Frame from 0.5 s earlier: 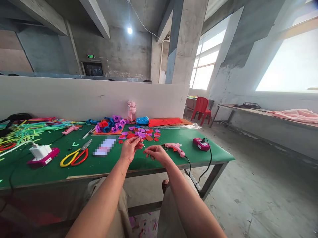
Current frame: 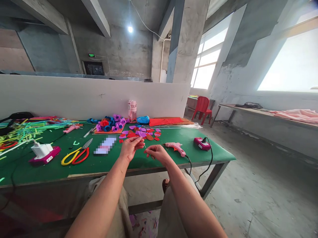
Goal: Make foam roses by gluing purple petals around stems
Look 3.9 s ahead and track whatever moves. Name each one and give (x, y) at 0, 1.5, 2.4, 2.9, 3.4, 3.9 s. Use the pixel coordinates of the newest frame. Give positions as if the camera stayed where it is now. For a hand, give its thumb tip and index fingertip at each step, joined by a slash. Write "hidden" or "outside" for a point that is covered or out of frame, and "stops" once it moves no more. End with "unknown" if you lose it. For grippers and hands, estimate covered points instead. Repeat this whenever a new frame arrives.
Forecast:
pink hot glue gun: (176, 147) (171, 134) (158, 143) stops
right hand: (145, 149)/(144, 153) (171, 138)/(171, 139) (161, 149)/(161, 147) (160, 149)/(161, 147) (160, 149)/(160, 146) (160, 149)/(161, 143)

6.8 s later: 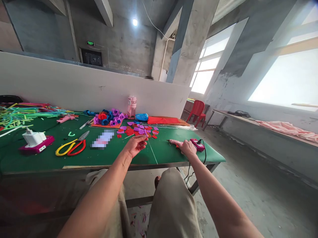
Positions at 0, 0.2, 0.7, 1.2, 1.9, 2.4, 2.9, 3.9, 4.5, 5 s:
left hand: (147, 136)/(147, 136) (147, 136)/(146, 135) (148, 136)/(147, 135) (152, 139)/(152, 140) (154, 141)/(152, 141) (154, 141)/(152, 141) (154, 141)/(152, 141) (152, 141)/(151, 141) (154, 143)/(153, 143) (155, 143)/(153, 144)
right hand: (177, 141)/(182, 143) (164, 133)/(162, 138) (151, 142)/(146, 145) (152, 142)/(148, 146) (155, 138)/(151, 135) (155, 139)/(151, 136) (155, 139)/(151, 137) (157, 138)/(155, 140) (158, 138)/(154, 140) (156, 139)/(155, 142)

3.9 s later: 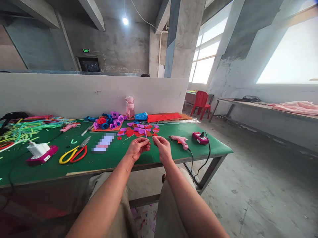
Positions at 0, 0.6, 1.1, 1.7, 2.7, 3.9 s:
right hand: (154, 137)/(153, 139) (155, 136)/(152, 140) (153, 138)/(152, 141) (155, 136)/(155, 142) (145, 163)/(145, 163) (150, 141)/(147, 144)

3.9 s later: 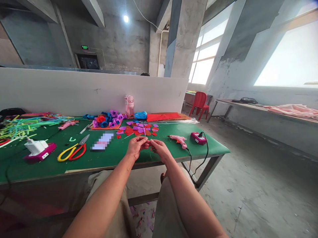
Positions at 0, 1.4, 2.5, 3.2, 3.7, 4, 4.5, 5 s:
right hand: (150, 140)/(147, 143) (145, 144)/(146, 147) stops

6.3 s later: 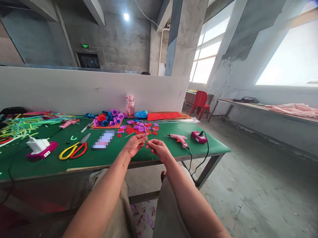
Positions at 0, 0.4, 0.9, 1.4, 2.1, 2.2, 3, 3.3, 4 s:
left hand: (148, 138)/(148, 135) (145, 135)/(147, 134) (146, 136)/(146, 136) (146, 136)/(147, 135) (146, 135)/(148, 135) (147, 135)/(149, 136) (145, 134)/(148, 135) (146, 135)/(148, 135) (144, 132)/(147, 137)

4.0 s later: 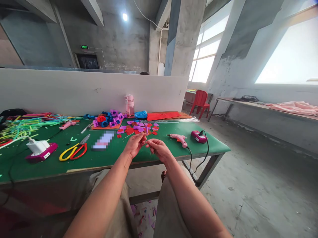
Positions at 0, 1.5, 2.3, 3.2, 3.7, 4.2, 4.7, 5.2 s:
thin stem with purple foam petal: (148, 140) (153, 138) (148, 143) (147, 143) (150, 140) (153, 137) stops
left hand: (144, 132)/(147, 137) (148, 136)/(148, 137) (146, 138)/(146, 139) (145, 138)/(144, 139) (145, 134)/(144, 136) (155, 142)/(154, 144) stops
right hand: (149, 141)/(146, 143) (152, 139)/(152, 141) (147, 144)/(148, 146) (147, 144)/(147, 146) (149, 141)/(149, 143) (153, 138)/(151, 138) (153, 137)/(152, 138) (156, 135)/(154, 138)

